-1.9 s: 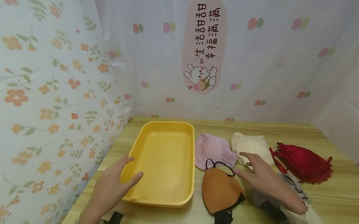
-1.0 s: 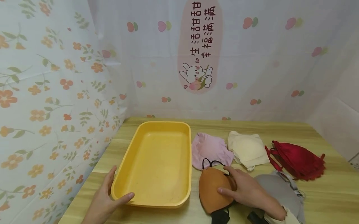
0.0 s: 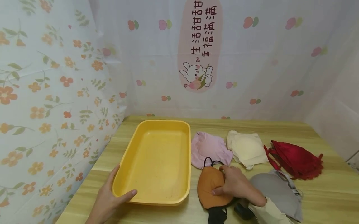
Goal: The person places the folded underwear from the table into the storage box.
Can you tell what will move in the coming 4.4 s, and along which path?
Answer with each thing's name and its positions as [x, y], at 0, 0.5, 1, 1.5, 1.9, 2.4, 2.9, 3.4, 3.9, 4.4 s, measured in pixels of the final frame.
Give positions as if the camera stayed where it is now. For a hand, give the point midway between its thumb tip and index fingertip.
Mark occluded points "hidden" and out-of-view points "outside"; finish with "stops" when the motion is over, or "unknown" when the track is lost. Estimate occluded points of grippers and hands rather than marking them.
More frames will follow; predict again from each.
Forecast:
orange bra with black straps: [213, 188] [216, 191] [215, 185] [188, 153] [157, 148] [149, 144] [147, 142] [146, 146] stops
pink folded bra: [210, 149] [210, 149] [210, 149] [210, 149] [210, 149] [210, 149] [210, 149] [210, 149] [210, 149] [201, 152]
right hand: [218, 183] [215, 183] [214, 171] [195, 141] [165, 134] [160, 134] [161, 136] [189, 124] [208, 140] [210, 137]

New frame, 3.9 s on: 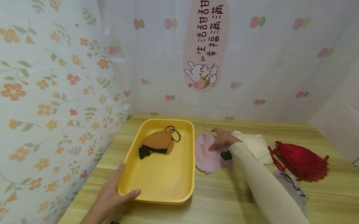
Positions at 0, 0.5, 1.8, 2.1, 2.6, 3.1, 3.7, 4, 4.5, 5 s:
pink folded bra: [212, 152] [213, 151] [204, 127] [192, 129] [177, 132] [167, 134] [162, 136] [157, 139] [154, 143] [154, 143]
right hand: [212, 140] [213, 137] [209, 111] [198, 115] [181, 120] [172, 123] [169, 127] [164, 129] [162, 134] [166, 131]

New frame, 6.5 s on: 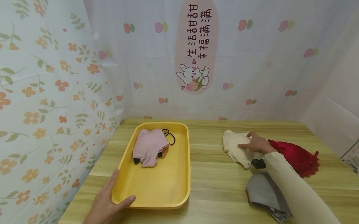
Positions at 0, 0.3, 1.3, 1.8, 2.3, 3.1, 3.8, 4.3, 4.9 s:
cream folded bra: [240, 147] [240, 147] [237, 150] [233, 149] [228, 148] [207, 146] [183, 143] [166, 138] [155, 139]
right hand: [246, 142] [247, 142] [241, 137] [237, 136] [231, 135] [212, 133] [187, 129] [171, 124] [163, 126]

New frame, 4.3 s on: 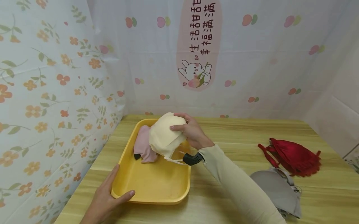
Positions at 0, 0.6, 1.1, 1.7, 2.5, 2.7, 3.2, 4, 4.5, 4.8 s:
cream folded bra: [167, 135] [155, 135] [149, 137] [147, 137] [150, 137] stops
right hand: [172, 121] [164, 123] [158, 127] [157, 130] [168, 125] [170, 127] [201, 144] [259, 171] [272, 179] [271, 184]

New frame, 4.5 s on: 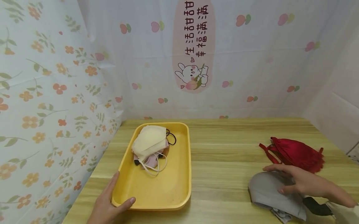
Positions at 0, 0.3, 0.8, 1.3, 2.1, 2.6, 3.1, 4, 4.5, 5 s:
gray folded bra: [275, 194] [275, 195] [271, 190] [265, 180] [249, 161] [217, 161] [185, 166] [155, 183] [151, 185] [156, 185]
right hand: [274, 179] [274, 184] [270, 180] [270, 168] [260, 147] [225, 146] [196, 153] [158, 175] [161, 182] [174, 165]

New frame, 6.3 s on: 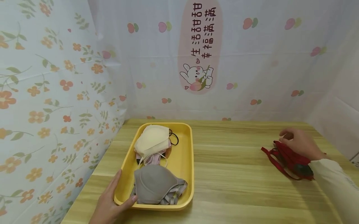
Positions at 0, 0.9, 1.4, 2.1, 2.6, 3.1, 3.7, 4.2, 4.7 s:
red lace bra: [293, 160] [297, 160] [300, 161] [303, 163] [301, 163] [297, 163] [280, 150] [260, 148] [239, 145]
right hand: [282, 139] [302, 152] [305, 154] [305, 155] [301, 146] [298, 150] [286, 142] [265, 139] [243, 136]

